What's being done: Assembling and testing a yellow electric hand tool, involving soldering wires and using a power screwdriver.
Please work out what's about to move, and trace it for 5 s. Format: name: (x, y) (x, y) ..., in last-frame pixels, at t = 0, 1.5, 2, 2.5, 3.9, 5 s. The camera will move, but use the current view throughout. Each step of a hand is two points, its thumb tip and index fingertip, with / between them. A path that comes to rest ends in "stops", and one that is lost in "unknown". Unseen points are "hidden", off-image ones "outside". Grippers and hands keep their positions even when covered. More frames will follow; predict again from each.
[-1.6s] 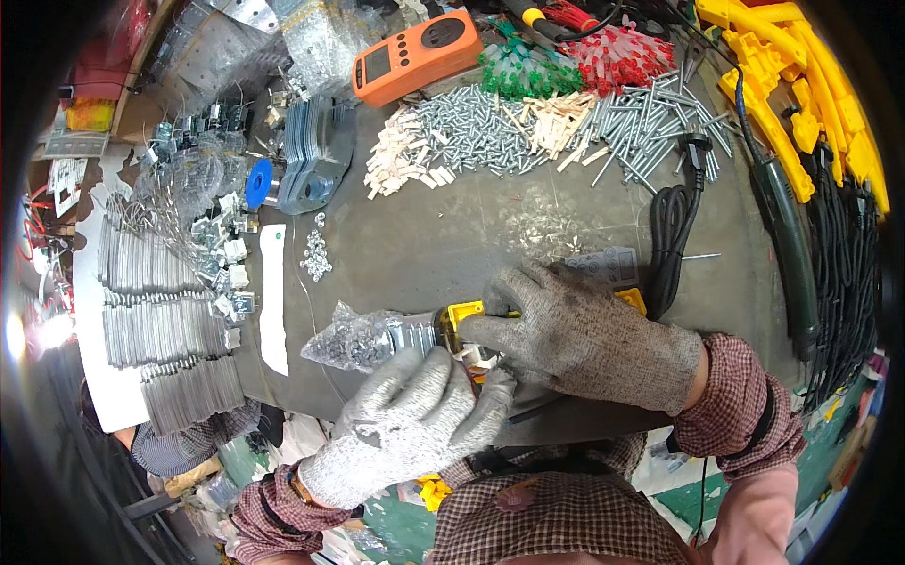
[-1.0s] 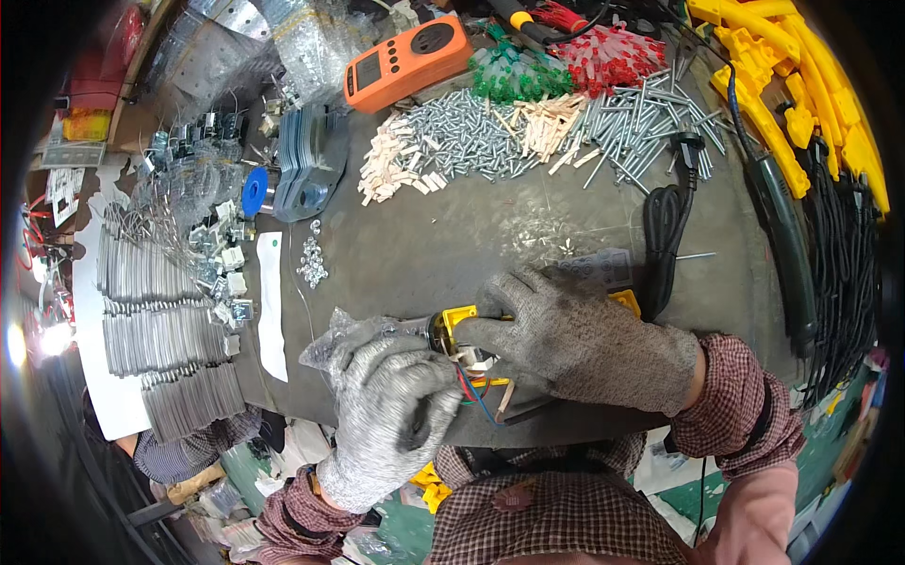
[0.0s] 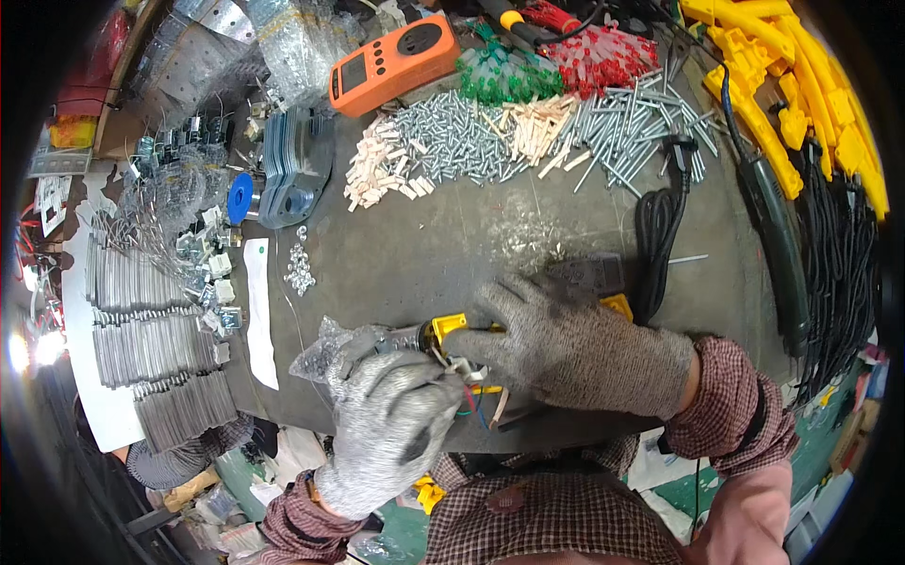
yellow electric tool body with bubble-wrapped metal head: (441, 339) (456, 336) (454, 334) (464, 329) (458, 326) (476, 310)
bundled black power cord with plug: (656, 233) (656, 233) (656, 233) (683, 325) hidden (521, 215)
left hand: (441, 403)/(446, 391) (485, 409)/(497, 374) (464, 411)/(481, 362) (454, 382)/(479, 324) (433, 324)/(450, 292) (406, 338)/(462, 291)
right hand: (496, 382)/(466, 336) (547, 399)/(549, 370) (568, 357)/(571, 291) (555, 115)/(515, 72) (416, 52)/(404, 17) (423, 49)/(403, 20)

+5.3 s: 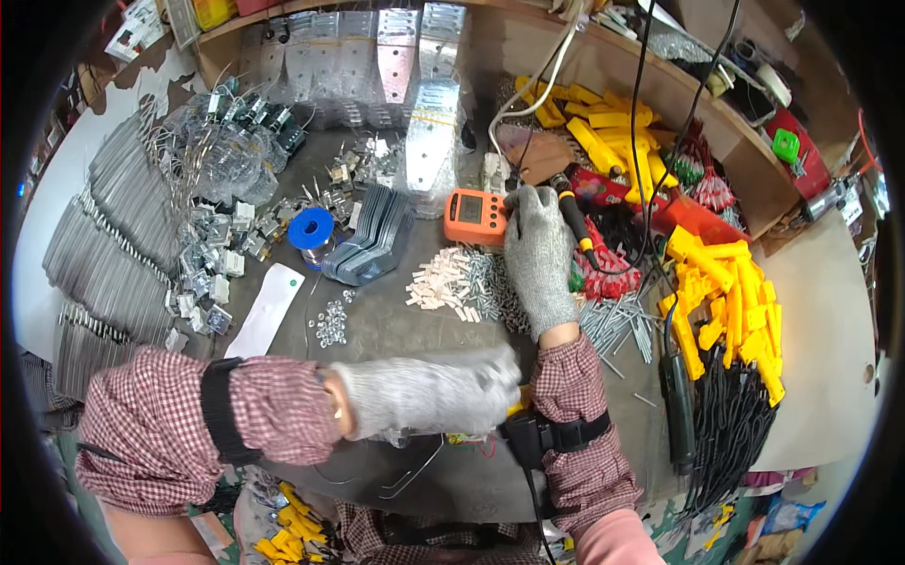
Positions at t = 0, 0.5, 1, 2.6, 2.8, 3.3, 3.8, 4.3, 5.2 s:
yellow electric tool body with bubble-wrapped metal head: (474, 424) (469, 422) (473, 423) (482, 426) (480, 425) (481, 422) (492, 412) (491, 413) (482, 423)
bundled black power cord with plug: (537, 333) (557, 291) (572, 286) (608, 330) stops
left hand: (483, 402)/(514, 373) (404, 442)/(413, 390) (400, 437)/(423, 391) (495, 425)/(502, 400) (489, 419)/(495, 391) (493, 420)/(497, 392) (480, 420)/(495, 401) (478, 444)/(498, 415) (480, 430)/(503, 389)
right hand: (521, 214)/(522, 206) (525, 223)/(527, 203) (527, 222)/(525, 198) (505, 486)/(498, 468) (508, 489)/(492, 474) (500, 486)/(480, 466) (497, 472)/(481, 451) (500, 474)/(492, 457) (508, 448)/(496, 426)

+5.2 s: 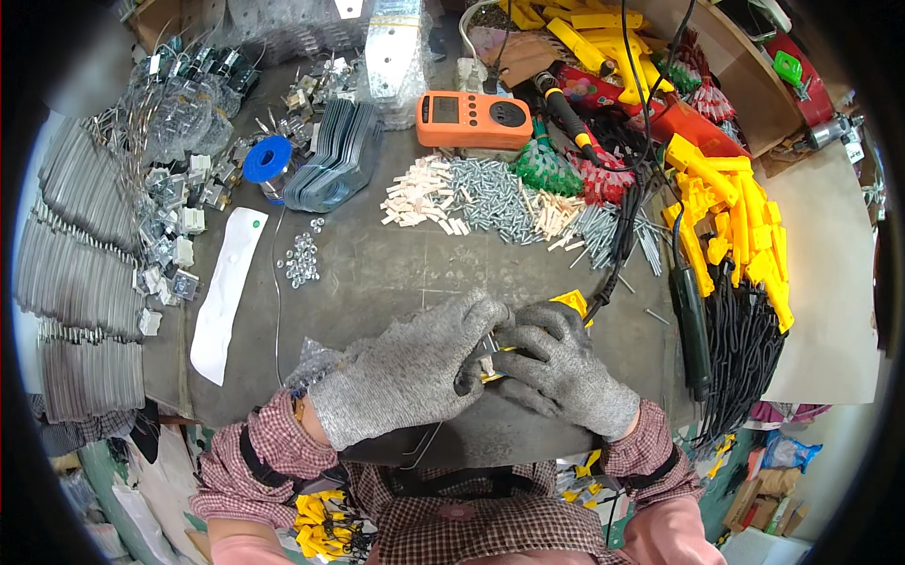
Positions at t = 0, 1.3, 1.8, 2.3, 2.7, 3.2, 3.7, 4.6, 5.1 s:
yellow electric tool body with bubble-wrapped metal head: (484, 356) (462, 355) (458, 356) (452, 363) (453, 363) (451, 358) (450, 355) (473, 358) (482, 353)
bundled black power cord with plug: (625, 229) (625, 229) (625, 229) (625, 229) (625, 229) (625, 229) (625, 229) (625, 234) (626, 272)
left hand: (483, 365)/(504, 313) (447, 389)/(469, 300) (443, 382)/(465, 296) (448, 399)/(471, 314) (448, 400)/(462, 310) (447, 399)/(450, 329) (455, 382)/(442, 311) (453, 374)/(476, 329) (448, 396)/(479, 357)
right hand: (515, 382)/(499, 358) (492, 374)/(469, 324) (480, 378)/(468, 329) (481, 380)/(470, 340) (482, 384)/(472, 345) (480, 386)/(465, 338) (474, 371)/(469, 312) (586, 322)/(573, 287) (589, 362)/(570, 338)

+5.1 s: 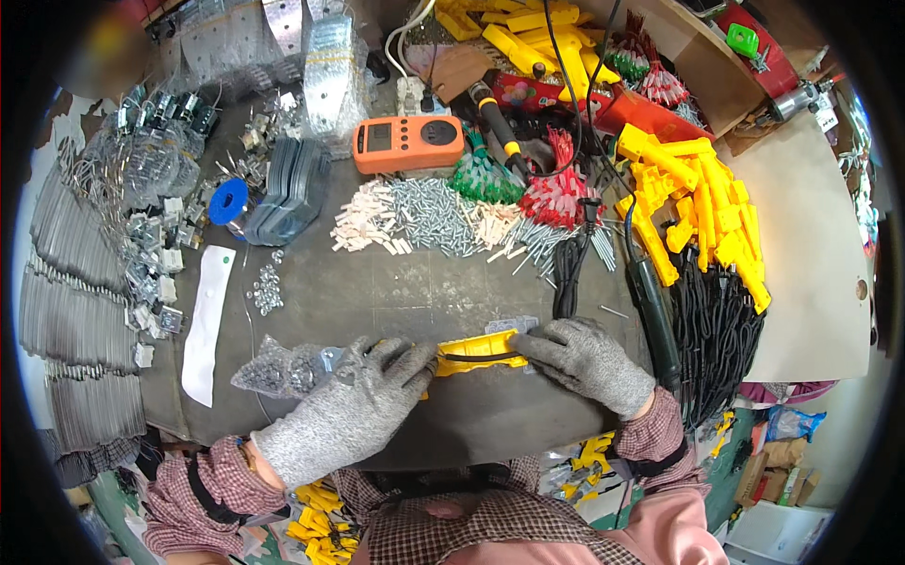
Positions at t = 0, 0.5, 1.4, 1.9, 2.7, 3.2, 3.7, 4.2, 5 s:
yellow electric tool body with bubble-wrapped metal head: (431, 362) (422, 358) (378, 359) (383, 371) (402, 365) (405, 368) (380, 368) (400, 361) (384, 365)
yellow plastic handle cover: hidden hidden hidden hidden (688, 241) (680, 331) (403, 334) (614, 330) (446, 355)
left hand: (404, 404)/(429, 366) (409, 407)/(437, 372) (448, 402)/(430, 382) (442, 400)/(450, 362) (453, 395)/(468, 357) (459, 397)/(471, 360) (453, 409)/(462, 372) (452, 403)/(470, 360) (459, 474)/(450, 421)
right hand: (542, 362)/(518, 341) (538, 365)/(519, 343) (580, 156)/(576, 141) (540, 347)/(530, 325) (686, 249)/(691, 239) (659, 331)/(675, 307) (414, 362)/(396, 317) (540, 329)/(544, 314) (464, 372)/(445, 331)

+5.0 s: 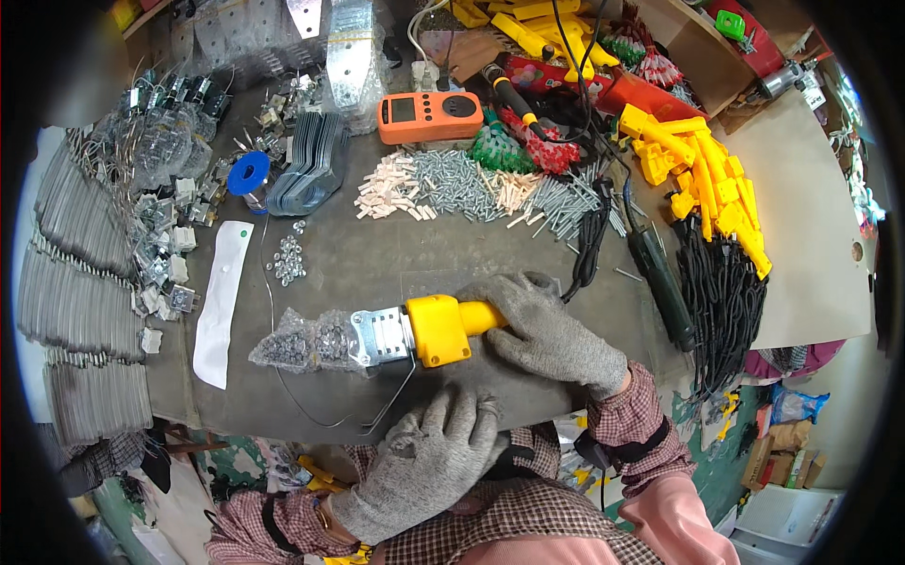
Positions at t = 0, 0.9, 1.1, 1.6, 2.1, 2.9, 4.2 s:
yellow electric tool body with bubble-wrapped metal head: (407, 335) (426, 335) (412, 331) (402, 332) (402, 332) (402, 332) (426, 321)
yellow plastic handle cover: (470, 321) (464, 323) (472, 317) (464, 316) (464, 316) (464, 316) (497, 312)
left hand: (491, 442)/(480, 385) (466, 360)/(443, 289) (460, 362)/(437, 282) (455, 198)/(452, 175) (427, 246)/(431, 230) (430, 174)/(432, 157) (521, 322)/(529, 294)
right hand: (490, 335)/(470, 295) (477, 257)/(468, 207) (488, 263)/(480, 219) (472, 201)/(468, 182) (481, 213)/(481, 194) (463, 213)/(465, 193) (539, 335)/(545, 321)

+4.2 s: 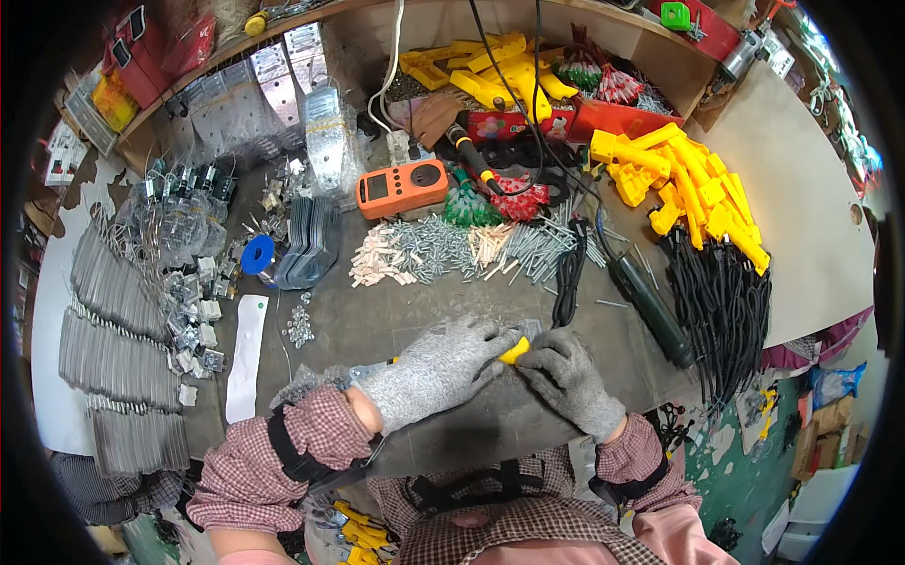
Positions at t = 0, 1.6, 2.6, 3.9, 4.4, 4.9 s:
yellow electric tool body with bubble-wrapped metal head: (424, 370) (468, 368) (429, 382) (428, 379) (406, 381) (410, 388)
dark green power screwdriver: (651, 308) (651, 308) (651, 308) (691, 280) (620, 293) (617, 317)
long silver bolt: (611, 302) (594, 315) (561, 371) hidden hidden hidden
left hand: (504, 364)/(512, 337) (542, 310)/(549, 285) (455, 366)/(468, 341) (467, 382)/(486, 335) (496, 376)/(519, 326) (504, 374)/(518, 326)
right hand: (526, 374)/(529, 360) (610, 328)/(612, 311) (580, 374)/(574, 361) (682, 281)/(668, 243) (654, 327)/(592, 245) (654, 369)/(586, 310)

